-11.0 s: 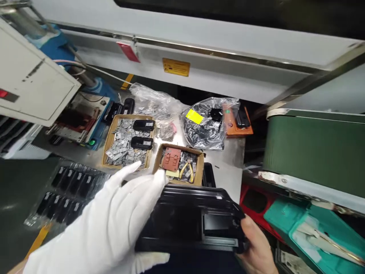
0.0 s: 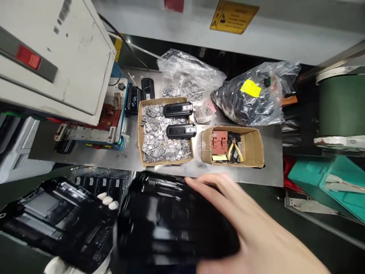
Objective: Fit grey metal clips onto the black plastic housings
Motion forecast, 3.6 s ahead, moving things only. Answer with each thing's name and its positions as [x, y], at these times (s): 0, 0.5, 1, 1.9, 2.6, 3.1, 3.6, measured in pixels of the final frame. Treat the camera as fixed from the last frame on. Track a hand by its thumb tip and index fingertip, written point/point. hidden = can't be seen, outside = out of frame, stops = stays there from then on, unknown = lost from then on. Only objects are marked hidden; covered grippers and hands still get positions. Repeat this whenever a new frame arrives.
black plastic housing: hidden hidden hidden [94, 220] [105, 216] [122, 154] [93, 116]
black plastic housing: [174, 225] [179, 149] [170, 147] stops
right hand: [198, 251]/[186, 180] [178, 151]/[172, 156] [172, 163]/[171, 165] [119, 179]/[116, 165] [89, 270]/[97, 195] [128, 168]/[134, 147] [95, 126]/[102, 109]

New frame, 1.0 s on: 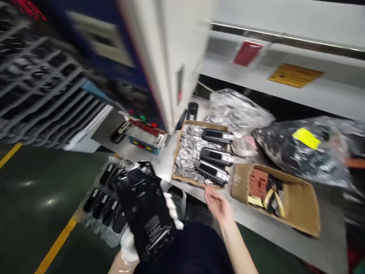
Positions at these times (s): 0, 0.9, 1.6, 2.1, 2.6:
black plastic housing: hidden [151, 210] [145, 210] [171, 160] [154, 123]
right hand: [209, 185]/[206, 186] [179, 183]/[175, 170] [147, 255]/[168, 190] [174, 174]/[184, 158] [153, 131]/[161, 119]

